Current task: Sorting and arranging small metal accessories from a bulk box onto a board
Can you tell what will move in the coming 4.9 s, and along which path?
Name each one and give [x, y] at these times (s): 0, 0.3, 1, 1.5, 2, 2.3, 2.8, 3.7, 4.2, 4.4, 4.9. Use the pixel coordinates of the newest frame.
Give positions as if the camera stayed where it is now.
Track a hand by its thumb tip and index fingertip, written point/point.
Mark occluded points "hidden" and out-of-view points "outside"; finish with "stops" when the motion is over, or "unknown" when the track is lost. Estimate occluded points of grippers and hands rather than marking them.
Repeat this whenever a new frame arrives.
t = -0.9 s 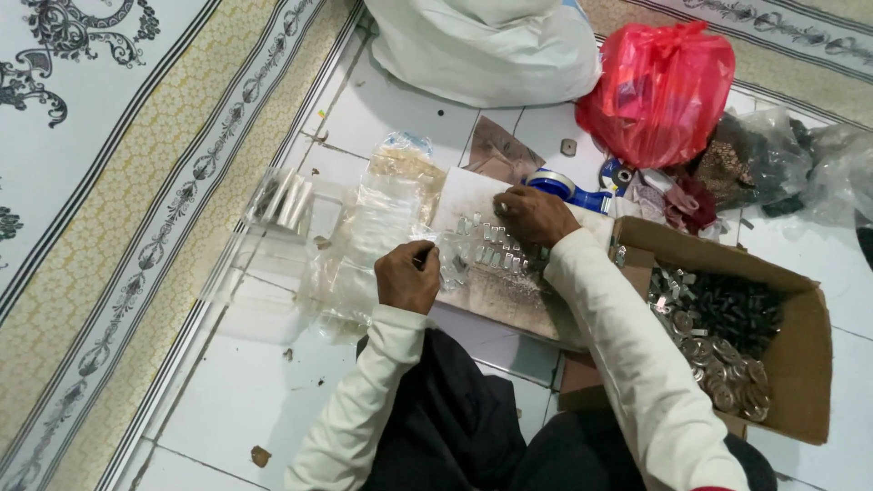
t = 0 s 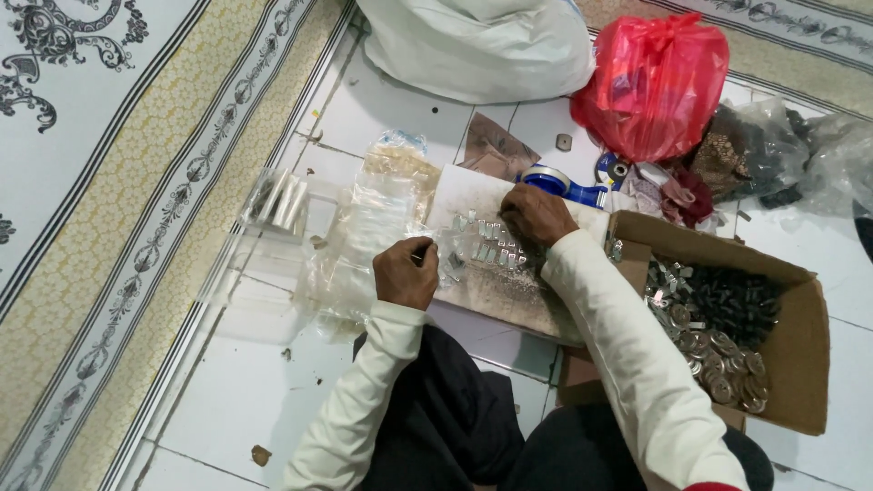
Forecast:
small clear plastic bag: [450, 259] [458, 255] [463, 257] [475, 274] [475, 281] [482, 282] [487, 286] [488, 289] [512, 285] stops
left hand: [433, 246]/[430, 243] [441, 244]/[439, 239] [444, 243]/[442, 238] [457, 257]/[455, 253] [453, 259]/[450, 254] [463, 261]/[462, 255] [466, 267]/[464, 261] [466, 270]/[463, 264] [493, 264]/[489, 259] [499, 267]/[496, 260] [492, 266]/[488, 260]
right hand: [506, 215]/[503, 210] [501, 198]/[500, 187] [557, 207]/[548, 198] [590, 264]/[578, 250] [584, 255]/[574, 257] [576, 263]/[572, 262] [565, 267]/[564, 256] [567, 264]/[573, 260] [561, 291]/[565, 288] [539, 283]/[542, 280] [581, 233]/[575, 225]

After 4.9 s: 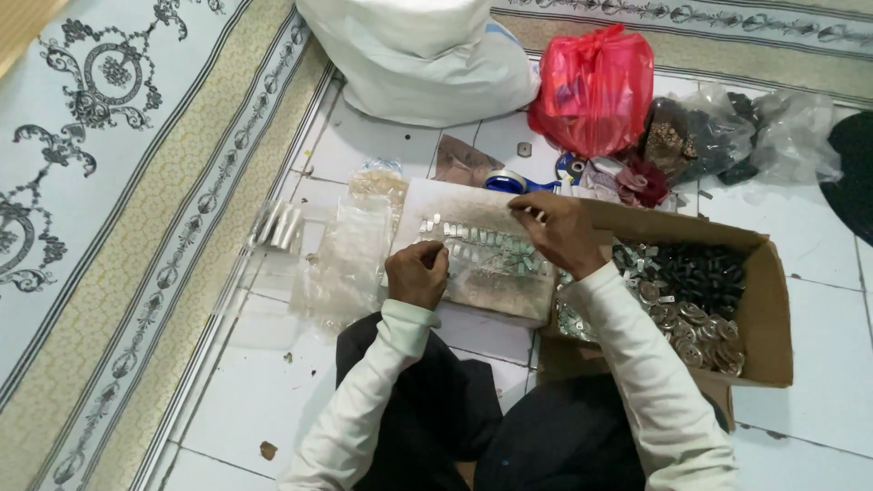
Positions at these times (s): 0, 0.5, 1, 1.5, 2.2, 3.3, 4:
small clear plastic bag: [461, 265] [453, 274] [452, 275] [451, 276] [463, 271] [443, 264] [445, 269]
left hand: [446, 252]/[443, 247] [437, 256]/[437, 254] [433, 259]/[432, 255] [433, 260]/[432, 256] [449, 250]/[446, 248] [425, 250]/[425, 248] [426, 252]/[425, 250]
right hand: [515, 213]/[507, 206] [533, 248]/[528, 246] [533, 253]/[528, 246] [533, 252]/[537, 251] [467, 254]/[466, 251] [519, 252]/[507, 247] [529, 242]/[525, 239]

